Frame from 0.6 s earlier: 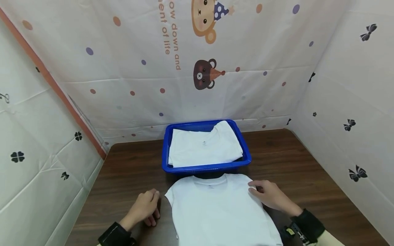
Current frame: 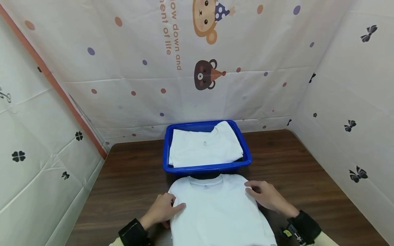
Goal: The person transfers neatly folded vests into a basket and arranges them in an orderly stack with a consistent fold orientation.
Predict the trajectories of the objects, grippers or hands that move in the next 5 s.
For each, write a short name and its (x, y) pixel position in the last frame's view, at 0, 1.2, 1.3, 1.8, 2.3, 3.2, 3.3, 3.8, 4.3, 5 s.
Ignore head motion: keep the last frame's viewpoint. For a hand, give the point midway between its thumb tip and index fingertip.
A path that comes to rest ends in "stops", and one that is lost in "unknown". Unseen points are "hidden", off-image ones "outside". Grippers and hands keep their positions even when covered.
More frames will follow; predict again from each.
folded white shirt: (219, 215) (218, 215) (217, 215) (210, 215) (206, 215) (205, 214) (205, 214) (204, 214) (199, 212) (195, 197)
left hand: (181, 210) (184, 203) (182, 199) (178, 198) (175, 202) (172, 194) (175, 195) (174, 199) (166, 194) (158, 180)
right hand: (247, 190) (250, 189) (247, 190) (232, 191) (226, 198) (228, 183) (228, 184) (227, 193) (226, 189) (228, 175)

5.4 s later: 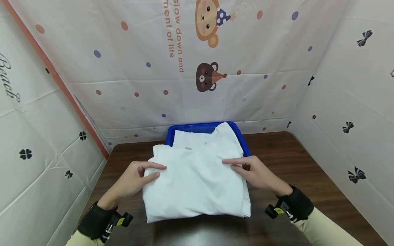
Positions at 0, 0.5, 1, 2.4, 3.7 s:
folded white shirt: (197, 183) (200, 154) (200, 145) (205, 140) (206, 146)
left hand: (162, 173) (168, 157) (167, 144) (176, 137) (178, 143)
right hand: (229, 166) (234, 145) (233, 139) (233, 125) (235, 135)

